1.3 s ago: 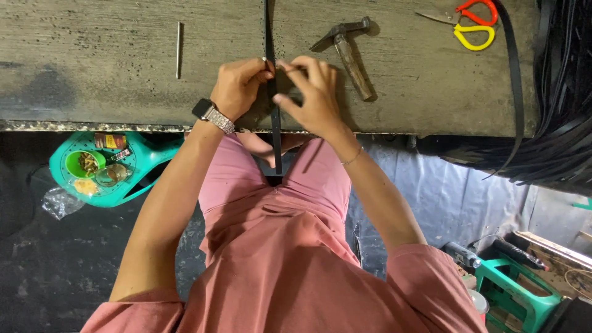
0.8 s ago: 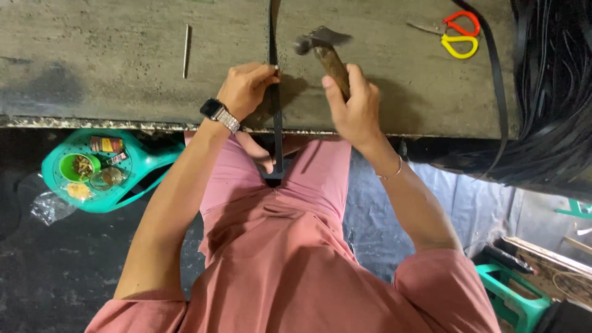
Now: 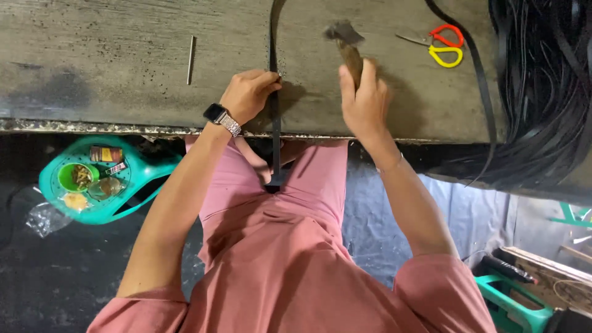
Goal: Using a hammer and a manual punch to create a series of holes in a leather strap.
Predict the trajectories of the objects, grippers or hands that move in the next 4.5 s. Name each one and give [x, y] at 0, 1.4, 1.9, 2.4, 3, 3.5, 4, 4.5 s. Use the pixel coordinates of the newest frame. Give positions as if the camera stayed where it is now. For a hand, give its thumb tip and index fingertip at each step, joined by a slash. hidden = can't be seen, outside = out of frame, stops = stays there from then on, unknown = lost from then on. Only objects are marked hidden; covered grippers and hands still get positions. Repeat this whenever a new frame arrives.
wooden-handled hammer: [352, 59] [346, 62] [346, 62] [346, 62] [346, 62] [346, 62] [343, 63] [310, 89]
metal hole punch: [278, 80] [253, 60] [257, 59] [265, 68] [264, 74] [266, 76] [273, 83] [277, 87]
left hand: [278, 85]/[275, 84] [262, 61]/[262, 70] [265, 63]/[259, 76] [268, 71]/[267, 77] [271, 76]/[270, 82] [268, 78]/[269, 85] [277, 84]/[274, 90] [276, 86]/[273, 92]
right hand: [342, 74]/[357, 78] [274, 99]/[278, 81] [277, 100]/[282, 96] [275, 104]/[276, 83] [276, 104]/[279, 83] [276, 104]/[284, 88] [339, 77]/[352, 67] [304, 108]/[320, 109]

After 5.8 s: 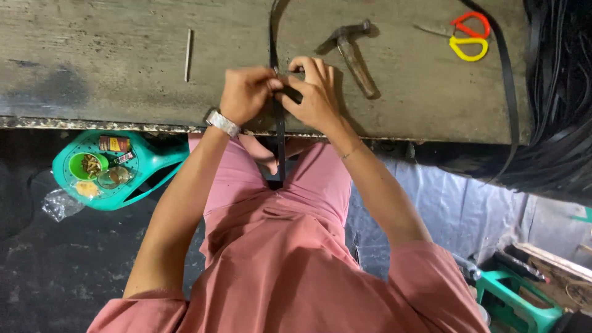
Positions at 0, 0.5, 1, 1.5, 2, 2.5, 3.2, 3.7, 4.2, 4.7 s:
wooden-handled hammer: [352, 57] [352, 57] [352, 57] [352, 57] [352, 57] [352, 57] [351, 60] [327, 73] [314, 79] [369, 54]
metal hole punch: [276, 75] [253, 58] [265, 60] [267, 61] [267, 61] [267, 62] [273, 67] [274, 68] [280, 69] [278, 72]
left hand: [279, 82]/[276, 83] [255, 65]/[266, 73] [271, 60]/[269, 66] [271, 61]/[270, 67] [270, 61]/[269, 69] [269, 61]/[270, 68] [273, 69]/[272, 75] [271, 70]/[274, 76] [270, 69]/[275, 73] [277, 74]/[277, 72]
right hand: [278, 96]/[281, 85] [276, 93]/[276, 75] [279, 97]/[277, 67] [278, 96]/[276, 65] [278, 96]/[275, 64] [279, 97]/[276, 65] [339, 69]/[362, 50] [317, 89]/[325, 93] [311, 99]/[325, 108] [360, 58]/[373, 53]

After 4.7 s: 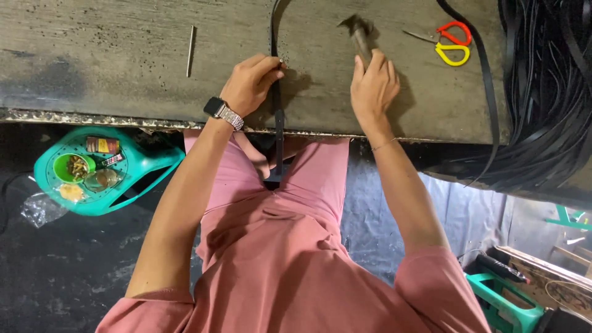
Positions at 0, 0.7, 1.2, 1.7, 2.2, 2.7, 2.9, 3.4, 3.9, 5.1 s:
metal hole punch: [280, 68] [268, 53] [248, 36] [245, 55] [264, 65] [268, 68] [268, 69] [268, 68] [274, 78] [278, 80]
left hand: [280, 70]/[279, 68] [272, 53]/[272, 58] [249, 35]/[253, 44] [245, 47]/[248, 53] [267, 64]/[266, 67] [268, 65]/[268, 75] [268, 65]/[271, 74] [263, 67]/[269, 74] [274, 81]/[275, 82] [279, 85]/[277, 80]
right hand: [357, 58]/[370, 53] [277, 79]/[277, 68] [273, 82]/[276, 59] [270, 107]/[273, 80] [270, 110]/[274, 65] [270, 111]/[273, 63] [269, 110]/[273, 63] [270, 111]/[274, 63] [342, 63]/[362, 49] [358, 65]/[371, 64]

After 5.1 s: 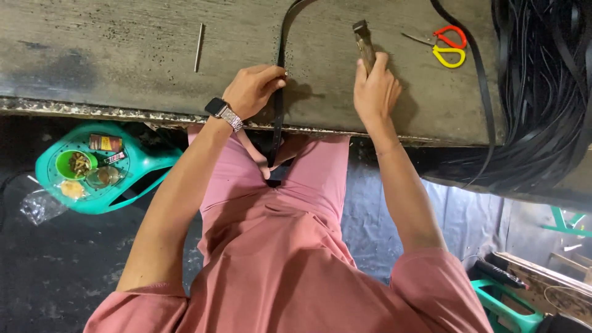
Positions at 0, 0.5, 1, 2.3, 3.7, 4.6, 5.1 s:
wooden-handled hammer: [367, 57] [364, 60] [364, 60] [364, 60] [364, 60] [325, 59] [359, 47]
metal hole punch: [283, 77] [283, 79] [265, 42] [271, 52] [277, 59] [286, 65] [283, 66]
left hand: [284, 81]/[282, 77] [286, 80]/[283, 78] [267, 40]/[267, 50] [275, 49]/[274, 57] [279, 66]/[274, 68] [284, 69]/[282, 67] [285, 71]/[281, 70]
right hand: [360, 64]/[372, 63] [278, 96]/[286, 80] [275, 97]/[280, 66] [277, 102]/[281, 75] [288, 90]/[294, 52] [319, 73]/[324, 78] [348, 57]/[357, 60]

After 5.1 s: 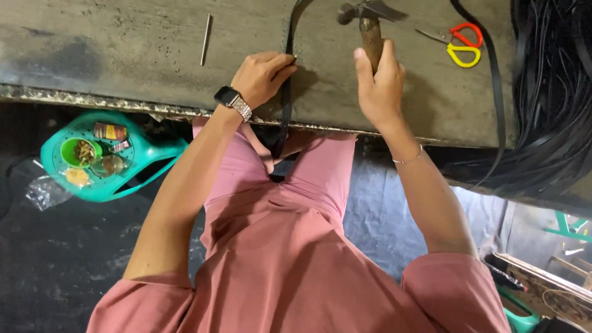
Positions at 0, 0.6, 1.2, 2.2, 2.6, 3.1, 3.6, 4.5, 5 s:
wooden-handled hammer: [373, 44] [360, 59] stops
metal hole punch: [292, 60] [294, 61] [266, 35] [251, 32] [258, 36] [276, 48] [283, 55] [287, 66] [285, 64]
left hand: [294, 66]/[290, 65] [294, 66]/[294, 60] [268, 29]/[268, 38] [249, 27]/[256, 31] [258, 30]/[263, 35] [279, 43]/[278, 47] [288, 57]/[283, 61] [289, 70]/[288, 72] [286, 68]/[284, 74]
right hand: [360, 54]/[370, 58] [291, 82]/[295, 72] [290, 82]/[290, 63] [284, 113]/[285, 74] [289, 93]/[287, 81] [285, 103]/[285, 51] [286, 103]/[285, 50] [344, 64]/[355, 47] [356, 68]/[364, 70]

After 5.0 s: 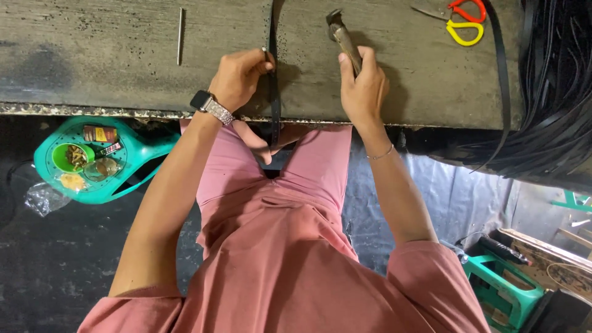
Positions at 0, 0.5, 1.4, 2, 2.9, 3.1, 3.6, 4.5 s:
metal hole punch: [266, 56] [249, 33] [207, 23] [211, 26] [221, 32] [223, 34] [247, 66] [252, 83]
left hand: [268, 60]/[267, 68] [252, 33]/[255, 44] [204, 18]/[215, 28] [207, 18]/[216, 28] [219, 25]/[227, 36] [220, 25]/[228, 36] [244, 69]/[245, 60] [268, 99]/[240, 89]
right hand: [344, 56]/[354, 57] [288, 85]/[289, 63] [278, 75]/[272, 60] [271, 78]/[270, 60] [268, 81]/[267, 58] [268, 88]/[268, 56] [270, 87]/[269, 58] [272, 111]/[277, 87]

